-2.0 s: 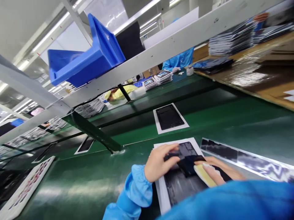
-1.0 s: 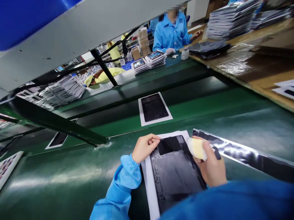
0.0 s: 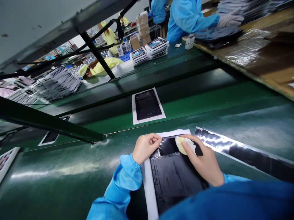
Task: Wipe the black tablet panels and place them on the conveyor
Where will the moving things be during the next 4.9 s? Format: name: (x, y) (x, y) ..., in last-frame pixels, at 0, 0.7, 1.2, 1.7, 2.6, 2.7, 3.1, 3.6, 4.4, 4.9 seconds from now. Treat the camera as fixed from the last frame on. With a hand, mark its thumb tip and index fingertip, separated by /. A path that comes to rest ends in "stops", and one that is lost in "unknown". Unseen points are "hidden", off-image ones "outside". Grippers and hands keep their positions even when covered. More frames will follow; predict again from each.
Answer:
yellow and white wiping sponge: (185, 145) (184, 146) (184, 145) (184, 145) (184, 146) (184, 146) (184, 146) (184, 146) (183, 146) (167, 142)
left hand: (158, 141)/(161, 142) (159, 141)/(161, 141) (159, 141)/(161, 141) (159, 141)/(161, 141) (160, 143)/(162, 139) (160, 143)/(162, 139) (160, 143)/(162, 139) (160, 144)/(162, 139) (151, 155)/(163, 152) (154, 154)/(162, 149)
right hand: (184, 143)/(181, 138) (184, 143)/(181, 138) (183, 143)/(180, 138) (183, 143)/(181, 138) (183, 144)/(181, 139) (183, 143)/(181, 139) (183, 144)/(181, 139) (183, 144)/(181, 139) (182, 143)/(179, 138) (165, 141)/(160, 139)

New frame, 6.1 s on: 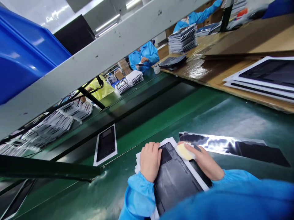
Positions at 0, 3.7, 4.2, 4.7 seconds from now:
yellow and white wiping sponge: (185, 152) (200, 163) outside outside
black tablet panel on white sheet: (174, 178) (177, 98) stops
glossy strip of black film patches: (233, 148) (233, 148) (218, 143) (219, 143)
left hand: (158, 150)/(159, 147) (226, 134)/(229, 125) (235, 164)/(233, 144) (237, 163)/(234, 141)
right hand: (184, 143)/(178, 145) (195, 155)/(196, 155) outside (291, 149)/(289, 148)

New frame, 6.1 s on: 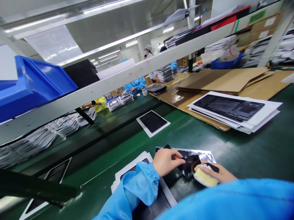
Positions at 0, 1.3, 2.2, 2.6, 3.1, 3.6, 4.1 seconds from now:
yellow and white wiping sponge: (205, 177) hidden (146, 166) stops
small black film patch: (190, 165) (138, 173) (136, 175) stops
left hand: (183, 160)/(183, 160) (128, 173)/(131, 170) (129, 174)/(132, 172) stops

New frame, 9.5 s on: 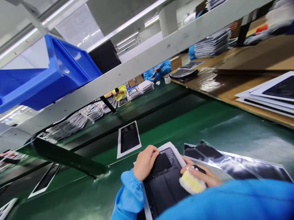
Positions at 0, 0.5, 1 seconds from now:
yellow and white wiping sponge: (192, 182) (188, 183) (200, 161)
black tablet panel on white sheet: (166, 182) (168, 178) (186, 167)
small black film patch: (160, 164) (163, 158) (182, 139)
left hand: (156, 151)/(158, 155) (149, 150)/(146, 141) (170, 167)/(171, 161)
right hand: (187, 169)/(183, 172) (184, 171)/(183, 172) (200, 150)/(192, 151)

